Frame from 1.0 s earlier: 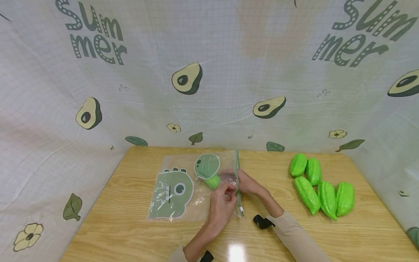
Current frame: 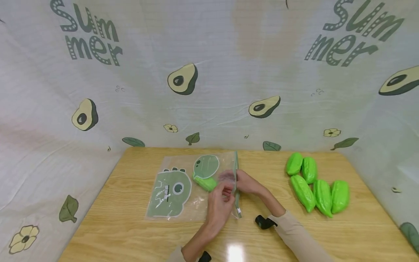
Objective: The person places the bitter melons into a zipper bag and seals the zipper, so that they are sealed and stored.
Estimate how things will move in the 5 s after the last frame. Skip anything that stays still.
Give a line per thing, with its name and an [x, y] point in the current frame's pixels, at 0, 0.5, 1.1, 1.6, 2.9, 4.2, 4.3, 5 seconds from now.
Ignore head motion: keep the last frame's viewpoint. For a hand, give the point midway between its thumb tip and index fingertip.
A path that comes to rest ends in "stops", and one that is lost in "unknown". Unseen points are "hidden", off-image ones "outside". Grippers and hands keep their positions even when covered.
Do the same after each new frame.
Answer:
right hand: [224, 182] [231, 181] [240, 180] [247, 180] [273, 179] [295, 181] [296, 181] [299, 182]

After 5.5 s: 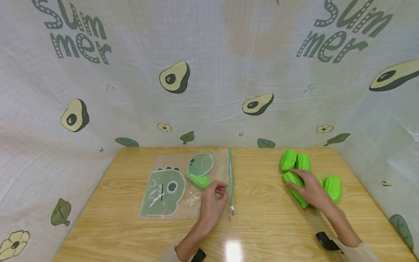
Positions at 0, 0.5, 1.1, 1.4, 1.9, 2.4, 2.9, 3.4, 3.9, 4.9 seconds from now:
green bitter melon: [296, 189] [295, 189] [294, 189] [292, 189] [287, 186] [281, 182] [273, 177] [267, 173] [261, 169] [249, 168]
right hand: [292, 178] [293, 177] [293, 176] [293, 176] [291, 173] [287, 169] [282, 164] [277, 161] [271, 158] [260, 158]

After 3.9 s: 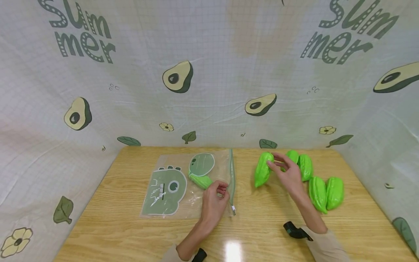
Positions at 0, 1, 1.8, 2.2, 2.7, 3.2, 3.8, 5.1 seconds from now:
green bitter melon: [263, 170] [251, 168] [241, 170] [237, 171] [233, 171] [229, 173] [224, 174] [215, 176]
right hand: [274, 159] [262, 159] [251, 160] [246, 162] [241, 164] [237, 166] [232, 168] [221, 171]

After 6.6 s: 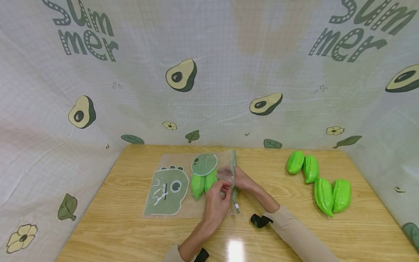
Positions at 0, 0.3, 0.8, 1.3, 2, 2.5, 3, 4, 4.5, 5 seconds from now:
right hand: [220, 176] [221, 177] [225, 177] [228, 177] [239, 175] [249, 172] [261, 167] [283, 161] [292, 156] [296, 155]

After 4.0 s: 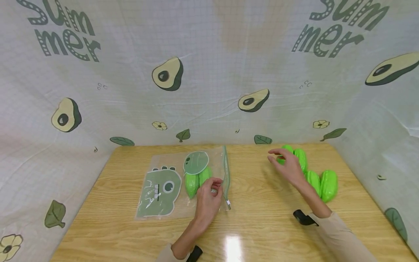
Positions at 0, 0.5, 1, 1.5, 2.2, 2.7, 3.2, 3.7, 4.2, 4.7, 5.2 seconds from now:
green bitter melon: [285, 154] [285, 154] [285, 154] [284, 157] [283, 156] [281, 155] [280, 156] stops
right hand: [272, 156] [281, 151] [285, 149] [286, 150] [287, 153] [285, 157] [284, 160] [286, 161] [289, 162] stops

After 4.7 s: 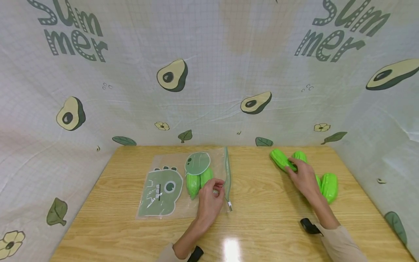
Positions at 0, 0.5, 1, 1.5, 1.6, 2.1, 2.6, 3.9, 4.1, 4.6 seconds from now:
green bitter melon: [282, 160] [279, 160] [280, 160] [277, 159] [276, 159] [276, 159] [274, 161] [265, 162] [263, 162] [255, 165]
right hand: [291, 164] [290, 164] [292, 164] [287, 167] [287, 167] [285, 165] [285, 164] [278, 165] [275, 166] [269, 168]

